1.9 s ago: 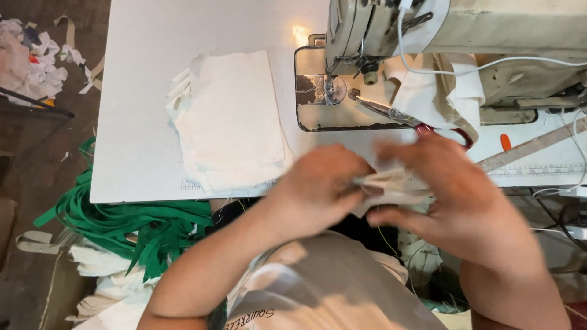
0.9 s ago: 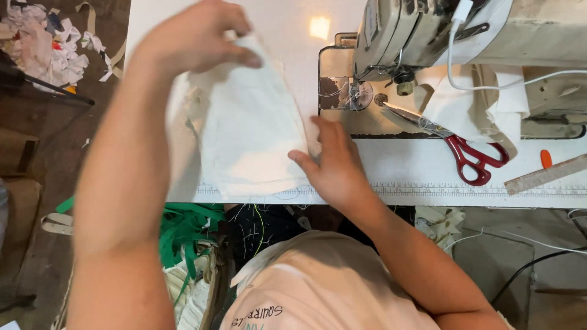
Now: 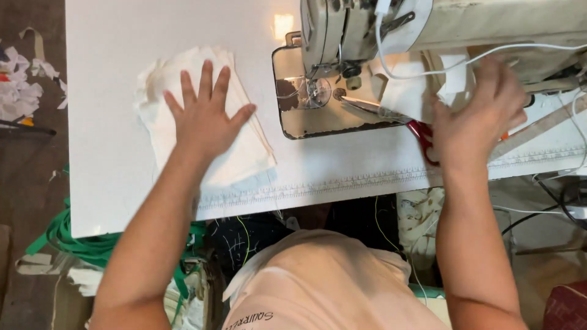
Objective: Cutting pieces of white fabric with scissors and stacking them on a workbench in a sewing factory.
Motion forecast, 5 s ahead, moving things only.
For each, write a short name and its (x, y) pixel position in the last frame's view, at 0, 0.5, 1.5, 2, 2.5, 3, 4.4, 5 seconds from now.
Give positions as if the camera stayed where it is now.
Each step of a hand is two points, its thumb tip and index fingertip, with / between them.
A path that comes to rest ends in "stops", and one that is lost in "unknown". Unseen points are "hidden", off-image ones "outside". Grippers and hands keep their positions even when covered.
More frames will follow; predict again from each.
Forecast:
white fabric piece: hidden (366, 152) (241, 259) (205, 125) (196, 136) (196, 136) hidden hidden
white fabric piece: hidden hidden (355, 167) (354, 155) (302, 234) (187, 178) (195, 90) hidden
white fabric piece: hidden (427, 88) (427, 88) (427, 88) (427, 88) (427, 88) (238, 184) (214, 145)
left hand: (255, 103)/(227, 71) (338, 155)/(313, 118) (196, 229)/(206, 226) (238, 93)/(215, 61) (253, 258)/(258, 251) (155, 121)/(158, 103) (193, 130)/(189, 120) (275, 145)/(230, 89)
right hand: (439, 101)/(471, 73) (362, 210)/(344, 198) (313, 230)/(310, 223) (347, 216)/(337, 184) (361, 232)/(349, 221) (281, 196)/(276, 205) (329, 182)/(322, 175) (480, 81)/(481, 71)

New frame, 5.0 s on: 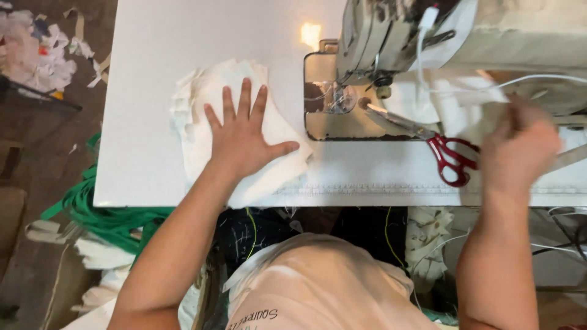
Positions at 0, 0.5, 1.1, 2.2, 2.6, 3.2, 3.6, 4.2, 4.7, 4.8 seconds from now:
white fabric piece: (470, 105) (369, 125) (220, 155) (249, 136) (238, 119) (238, 119) (238, 119) (238, 119) hidden hidden
white fabric piece: hidden (466, 110) (466, 110) (466, 110) (460, 92) (397, 169) (410, 166) (315, 226) (246, 110) (237, 104)
white fabric piece: hidden (418, 99) (418, 99) (418, 99) (418, 99) (418, 99) (418, 99) (418, 99) (418, 99) (431, 89)
left hand: (298, 143)/(263, 85) (371, 295)/(391, 233) (214, 103)/(200, 85) (269, 91)/(255, 70) (301, 121)/(269, 84) (359, 251)/(381, 200) (341, 215)/(366, 204) (239, 187)/(245, 182) (289, 111)/(266, 73) (289, 105)/(260, 68)

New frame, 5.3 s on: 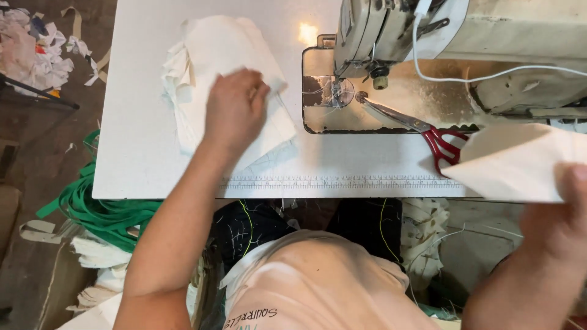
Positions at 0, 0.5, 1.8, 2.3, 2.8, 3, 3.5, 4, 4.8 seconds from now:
stack of white fabric pieces: (229, 96) (229, 96) (202, 92) (192, 103) (214, 86) (214, 86) (215, 85) (257, 87) (254, 87)
red-handled scissors: (427, 130) hidden (453, 114) (459, 115) stops
white fabric piece: (518, 163) (292, 152) (182, 82) (171, 95) (191, 84) (191, 84) (189, 83) (257, 81) (254, 88)
left hand: (265, 90)/(266, 94) (221, 127)/(231, 94) (237, 81)/(203, 57) (242, 105)/(225, 71) (313, 106)/(309, 78) (332, 119)/(329, 104) (287, 89)/(291, 69) (221, 80)/(183, 63) (231, 96)/(219, 109)
right hand: (564, 170)/(543, 136) (371, 125)/(341, 102) (444, 123)/(453, 108) (289, 145)/(292, 113) (349, 103)/(374, 86) (352, 111)/(356, 112) (396, 56)/(400, 54) (365, 111)/(365, 107) (286, 95)/(309, 83)

